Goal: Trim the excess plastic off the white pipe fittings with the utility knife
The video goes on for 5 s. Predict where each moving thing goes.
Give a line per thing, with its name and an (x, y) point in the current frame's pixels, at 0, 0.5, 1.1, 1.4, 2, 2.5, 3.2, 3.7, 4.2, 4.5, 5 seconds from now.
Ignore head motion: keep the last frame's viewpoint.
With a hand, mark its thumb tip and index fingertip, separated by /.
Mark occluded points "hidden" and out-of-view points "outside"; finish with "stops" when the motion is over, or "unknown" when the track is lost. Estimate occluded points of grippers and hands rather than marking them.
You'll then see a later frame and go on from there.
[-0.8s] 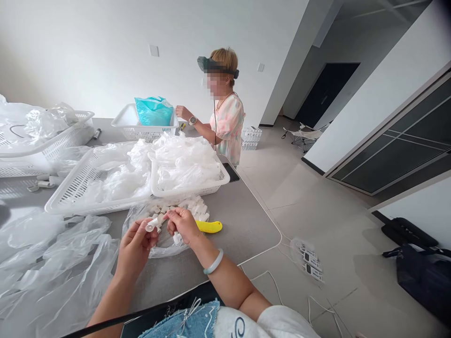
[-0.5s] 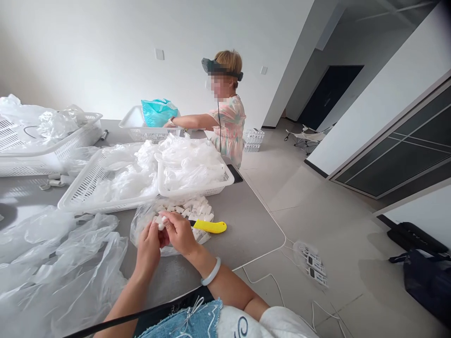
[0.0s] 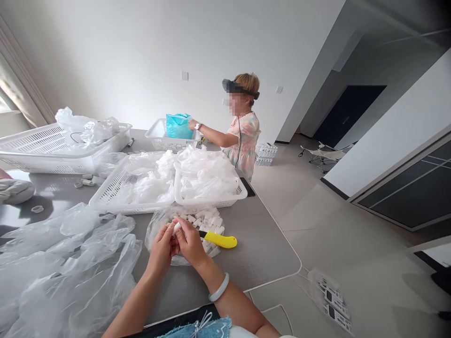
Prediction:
white pipe fitting: (176, 227) (171, 160) (172, 150) (174, 169) (211, 216) (209, 243) (225, 234) (236, 229) (225, 221) hidden hidden
thin translucent plastic bag: hidden (160, 170) (163, 166) (160, 172) (181, 215) (196, 234) (203, 229) (201, 235) (198, 233) (197, 231) (192, 200)
left hand: (175, 222)/(178, 228) (157, 161)/(153, 162) (154, 155)/(154, 160) (149, 167)/(145, 168) (159, 209)/(153, 216) (196, 232)/(190, 232) (193, 241)/(197, 232) (175, 235)/(188, 235) unknown
right hand: (175, 229)/(171, 219) (165, 159)/(169, 164) (168, 142)/(169, 149) (170, 165)/(170, 169) (210, 209)/(208, 215) (205, 245)/(206, 245) (224, 232)/(220, 232) (237, 226)/(231, 228) (218, 224)/(217, 219) (193, 255)/(195, 213) (198, 193)/(197, 191)

